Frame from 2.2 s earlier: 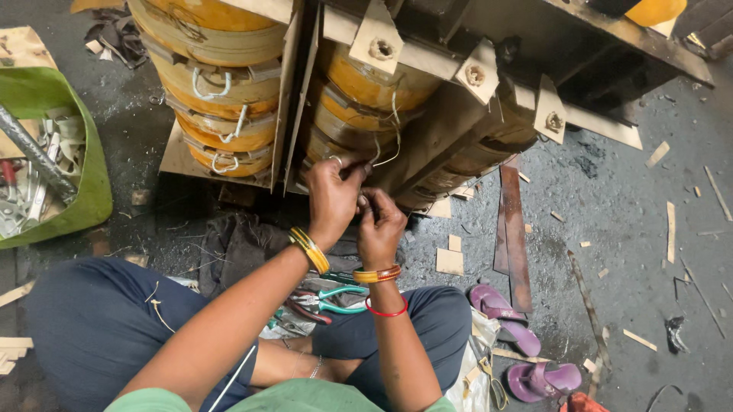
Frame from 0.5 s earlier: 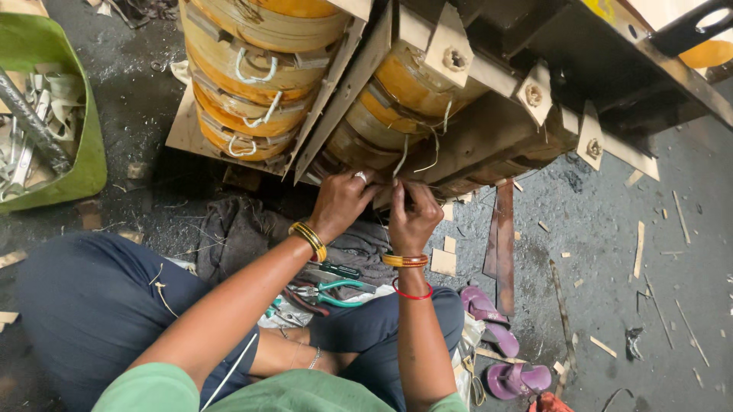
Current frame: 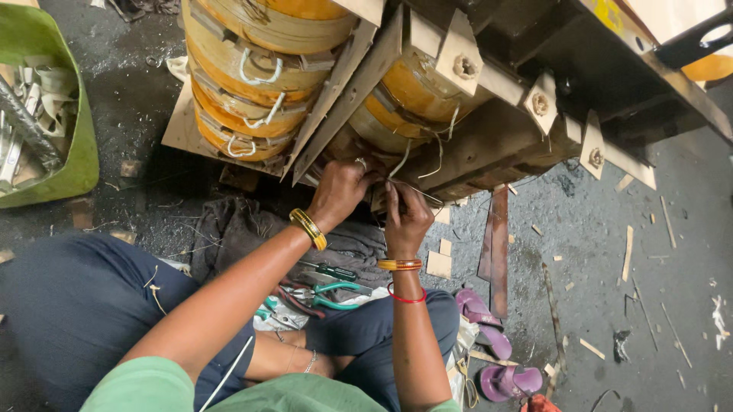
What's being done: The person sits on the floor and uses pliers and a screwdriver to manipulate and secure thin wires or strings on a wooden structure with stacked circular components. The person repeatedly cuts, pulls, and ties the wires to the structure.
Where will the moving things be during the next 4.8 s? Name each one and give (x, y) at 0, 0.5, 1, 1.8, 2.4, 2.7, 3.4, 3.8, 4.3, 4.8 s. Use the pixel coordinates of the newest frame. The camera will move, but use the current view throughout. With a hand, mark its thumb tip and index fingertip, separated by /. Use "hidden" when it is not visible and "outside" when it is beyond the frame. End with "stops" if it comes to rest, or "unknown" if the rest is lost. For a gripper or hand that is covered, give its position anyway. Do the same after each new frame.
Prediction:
thin metal wire: (395, 182) (397, 180) (391, 183) (379, 193) (380, 197) (374, 197) (378, 204) (374, 197) (385, 200) (381, 190)
right hand: (394, 186)/(397, 182) (395, 184)/(390, 188) (391, 185)/(387, 185) (394, 182)/(389, 181) (389, 186)/(381, 183) (385, 190)/(391, 184) (389, 190)/(382, 186) (385, 189)/(394, 184) (389, 190)/(384, 190) (380, 188)/(385, 183)

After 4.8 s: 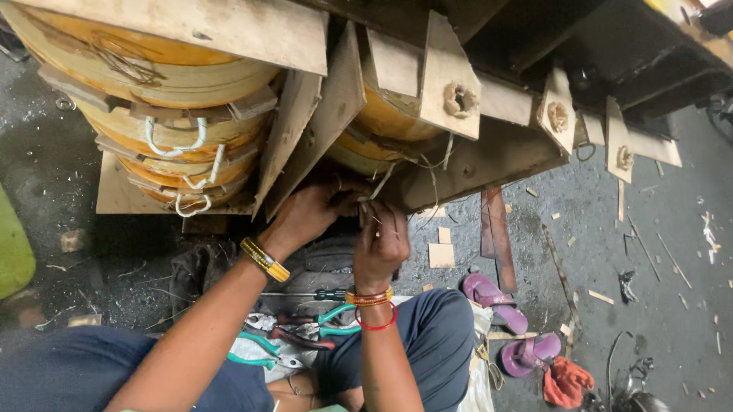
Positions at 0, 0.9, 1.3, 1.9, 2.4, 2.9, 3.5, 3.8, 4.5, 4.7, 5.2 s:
thin metal wire: (371, 211) (360, 229) (364, 227) (367, 230) (371, 229) (375, 221) (377, 222) (374, 223) (378, 219) (377, 222) (385, 212)
right hand: (369, 209)/(374, 203) (378, 214)/(367, 211) (372, 223)/(378, 218) (373, 221)/(377, 214) (377, 220)/(385, 213) (379, 220)/(386, 217) (381, 223)/(389, 218) (387, 221)/(373, 229) (382, 214)/(381, 213) (389, 221)/(383, 219) (387, 210)/(385, 207)

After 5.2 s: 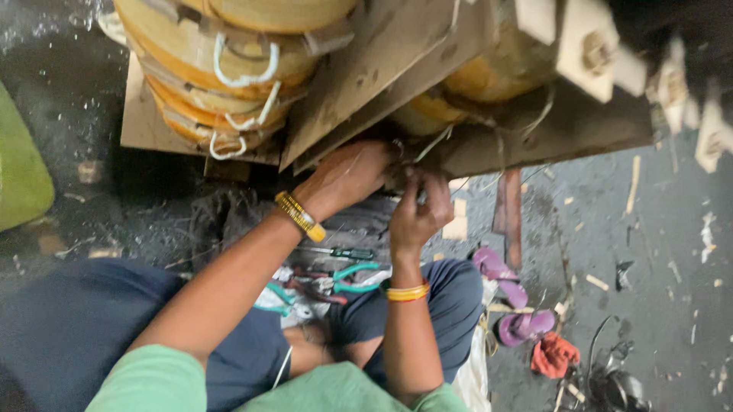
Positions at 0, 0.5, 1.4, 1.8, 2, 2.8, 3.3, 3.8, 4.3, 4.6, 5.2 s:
red-handled pliers: (307, 284) (307, 284) (315, 276) (324, 274) (373, 270) (426, 222) (424, 222) (431, 233) (435, 217) (432, 236) (425, 227)
thin metal wire: (412, 174) (405, 189) (411, 189) (410, 191) (407, 189) (406, 186) (405, 184) (421, 190) (421, 183) (408, 192) (403, 187)
left hand: (388, 165)/(393, 159) (410, 161)/(407, 147) (408, 164)/(410, 150) (400, 162)/(413, 149) (406, 166)/(412, 150) (403, 166)/(409, 152) (401, 167)/(409, 152) (411, 176)/(420, 167) (407, 165)/(414, 163) (403, 163)/(417, 161) (403, 168)/(408, 165)
right hand: (415, 172)/(414, 168) (346, 262)/(348, 241) (310, 308)/(307, 291) (310, 283)/(313, 265) (357, 261)/(348, 260) (409, 236)/(404, 220) (408, 233)/(404, 219) (410, 239)/(408, 242) (418, 247)/(451, 218) (419, 261)/(407, 252) (409, 269)/(428, 232)

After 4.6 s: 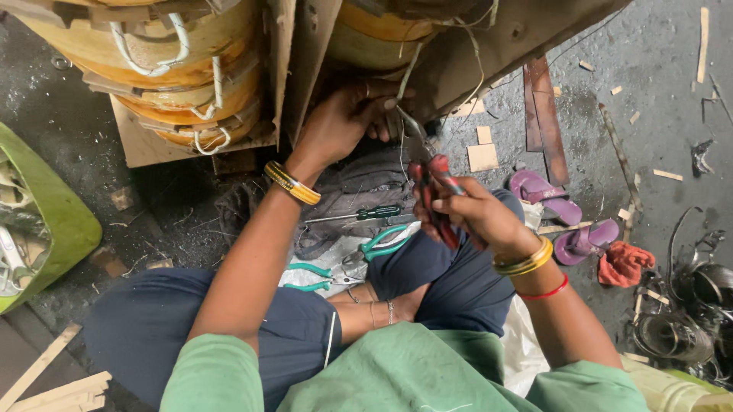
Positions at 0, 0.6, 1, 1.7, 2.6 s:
red-handled pliers: (428, 174) (422, 167) (427, 174) (418, 164) (408, 214)
thin metal wire: (402, 134) (398, 130) (407, 122) (409, 115) (388, 174)
left hand: (387, 103)/(404, 96) (390, 109)/(396, 103) (391, 102)/(403, 99) (386, 105)/(396, 97) (364, 106)/(376, 95)
right hand: (434, 205)/(421, 198) (429, 217)/(440, 171) (444, 215)/(414, 200) (426, 205)/(437, 162) (417, 249)/(398, 240)

